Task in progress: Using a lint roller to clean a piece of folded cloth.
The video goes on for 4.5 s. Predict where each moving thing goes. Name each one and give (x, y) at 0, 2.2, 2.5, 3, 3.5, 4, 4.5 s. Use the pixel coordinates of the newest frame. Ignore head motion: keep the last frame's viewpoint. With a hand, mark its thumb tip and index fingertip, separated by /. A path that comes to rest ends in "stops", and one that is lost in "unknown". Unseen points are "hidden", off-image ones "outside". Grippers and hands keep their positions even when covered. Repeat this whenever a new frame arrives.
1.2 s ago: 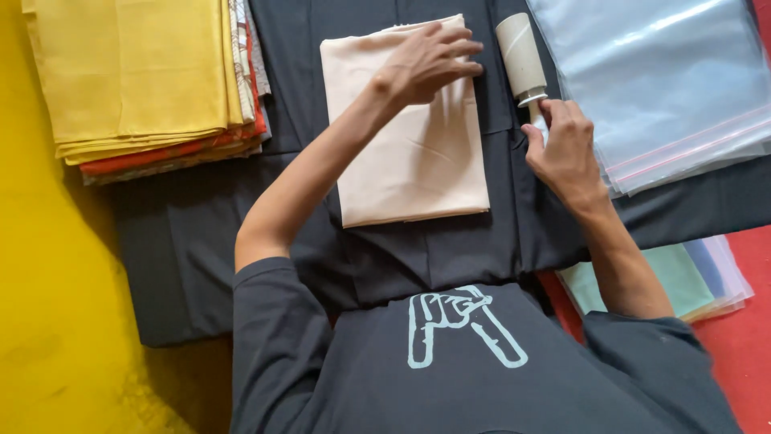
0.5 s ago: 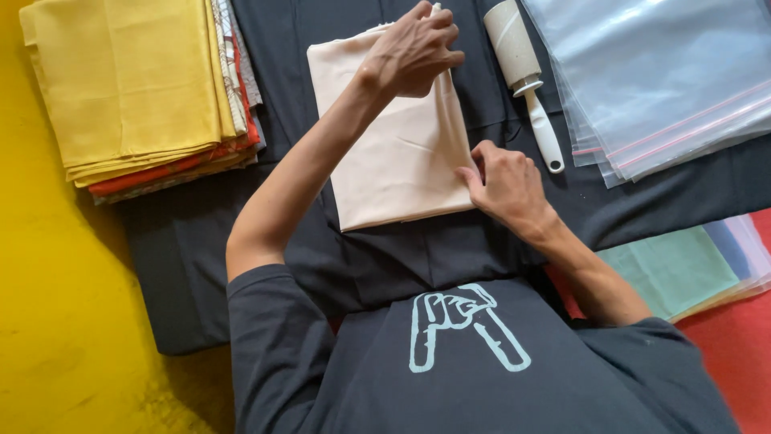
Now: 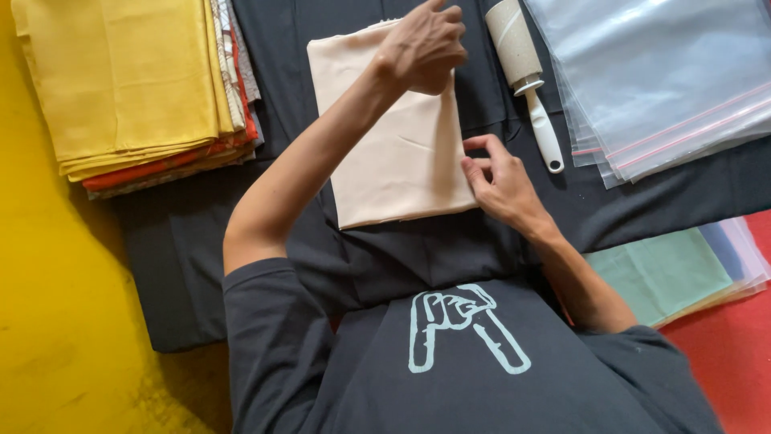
folded cream cloth: (392, 124) (451, 102) (430, 105) (421, 106) (402, 118) stops
lint roller with white handle: (525, 81) (525, 81) (525, 81) (525, 81) (525, 81) (530, 38) (507, 42)
right hand: (463, 162)/(465, 150) (441, 213)/(414, 191) (423, 202)/(393, 189) (396, 215)/(370, 206) (508, 121)/(545, 96) (540, 59)/(544, 47) (535, 55)/(525, 44)

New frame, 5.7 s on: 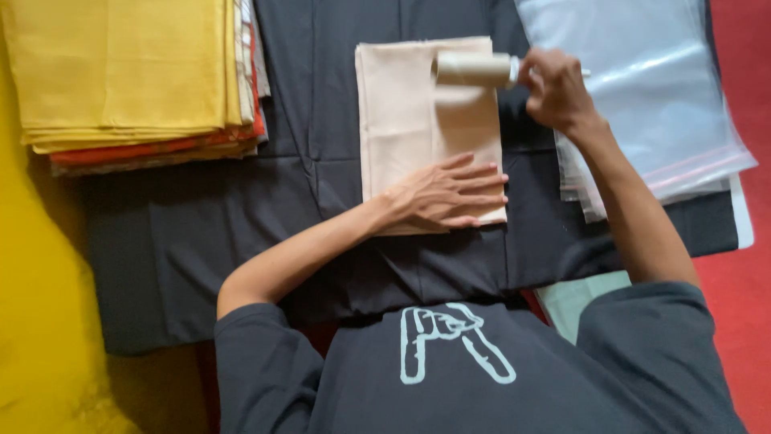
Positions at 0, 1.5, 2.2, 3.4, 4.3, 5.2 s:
lint roller with white handle: (504, 71) (498, 40) (496, 41) (493, 80) (468, 39) (474, 100)
left hand: (476, 224)/(507, 202) (482, 223)/(512, 200) (481, 224)/(512, 200) (478, 182)/(498, 161) (467, 214)/(499, 187) (466, 221)/(495, 196)
right hand: (537, 85)/(526, 80) (530, 56)/(522, 50) (530, 56)/(519, 52) (515, 91)/(510, 87) (491, 47)/(488, 51) (491, 105)/(491, 106)

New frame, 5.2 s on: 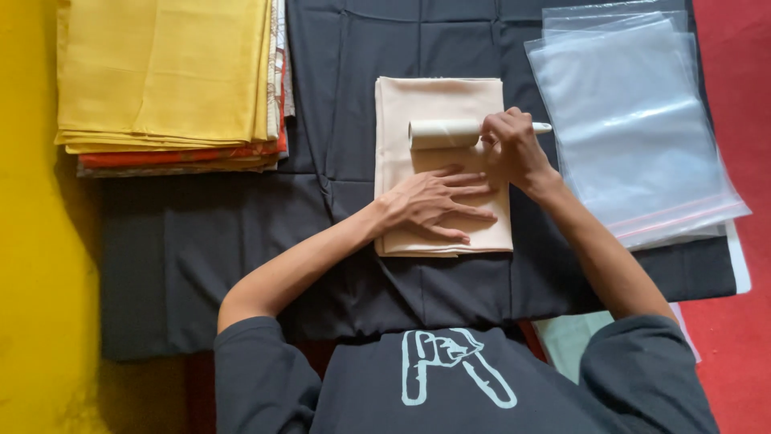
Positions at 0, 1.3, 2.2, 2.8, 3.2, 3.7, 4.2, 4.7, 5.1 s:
lint roller with white handle: (475, 131) (426, 98) (424, 109) (432, 134) (431, 119) (435, 147) (436, 170) (440, 189) (455, 134)
left hand: (466, 242)/(493, 220) (454, 247)/(485, 213) (452, 254)/(482, 214) (455, 261)/(467, 225) (444, 261)/(469, 228) (443, 263)/(468, 233) (444, 265)/(466, 235) (443, 269)/(464, 238) (443, 266)/(469, 235)
right hand: (491, 137)/(491, 137) (449, 102)/(443, 107) (448, 118)/(440, 117) (454, 139)/(450, 142) (450, 128)/(445, 129) (454, 157)/(452, 160) (458, 174)/(454, 177) (460, 192)/(456, 192) (480, 142)/(469, 143)

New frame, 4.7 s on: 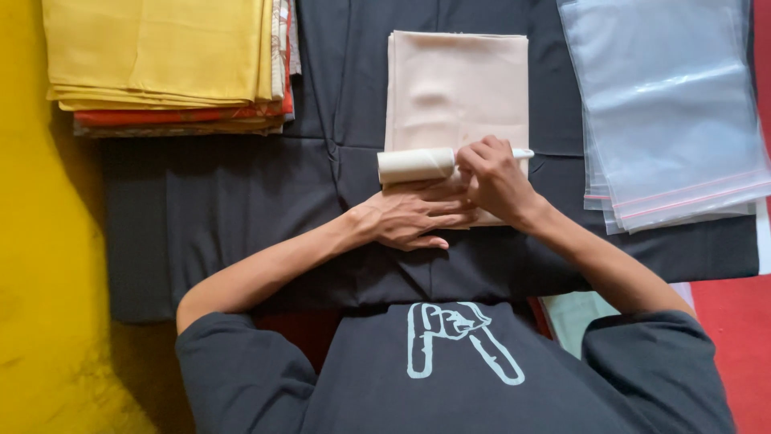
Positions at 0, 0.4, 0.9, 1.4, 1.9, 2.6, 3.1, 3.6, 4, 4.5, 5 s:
lint roller with white handle: (449, 163) (470, 103) (506, 121) (499, 143) (504, 163) (500, 147) (533, 162) (539, 134) (537, 103) (533, 107) (524, 149)
left hand: (448, 249)/(472, 218) (448, 245)/(478, 214) (478, 245)/(510, 220) (474, 244)/(507, 222) (474, 245)/(507, 224) (475, 246)/(507, 226) stops
right hand: (471, 167)/(467, 167) (497, 114)/(485, 115) (524, 132)/(524, 137) (518, 147)/(518, 156) (521, 167)/(521, 172) (521, 152)/(519, 161) (564, 171)/(552, 169) (571, 145)/(560, 145) (557, 113)/(551, 118) (560, 125)/(552, 122) (557, 163)/(544, 161)

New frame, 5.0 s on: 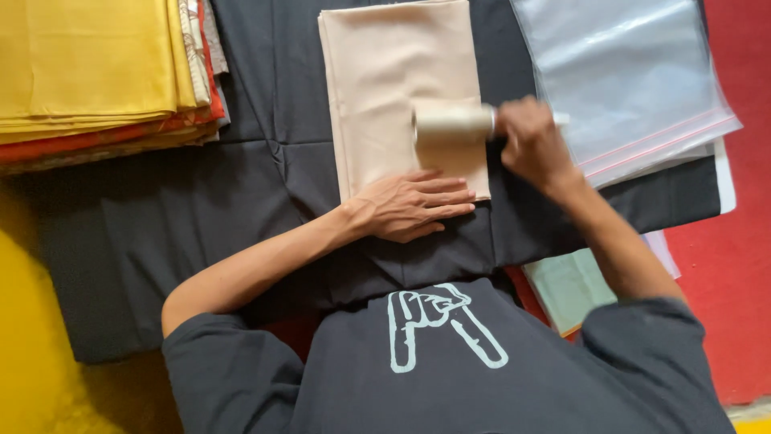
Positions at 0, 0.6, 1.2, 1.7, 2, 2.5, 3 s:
lint roller with white handle: (485, 121) (497, 123) (498, 158) (493, 194) (490, 141) (495, 143) (484, 144)
left hand: (443, 228)/(474, 207) (442, 68)/(455, 56) (454, 65)/(471, 49) (449, 67)/(469, 52) (450, 66)/(469, 49) (451, 66)/(469, 49) (439, 59)/(462, 45)
right hand: (520, 131)/(507, 131) (528, 136)/(518, 134) (532, 171)/(518, 169) (528, 200)/(511, 197) (521, 153)/(509, 152) (526, 156)/(513, 155) (514, 151)/(503, 152)

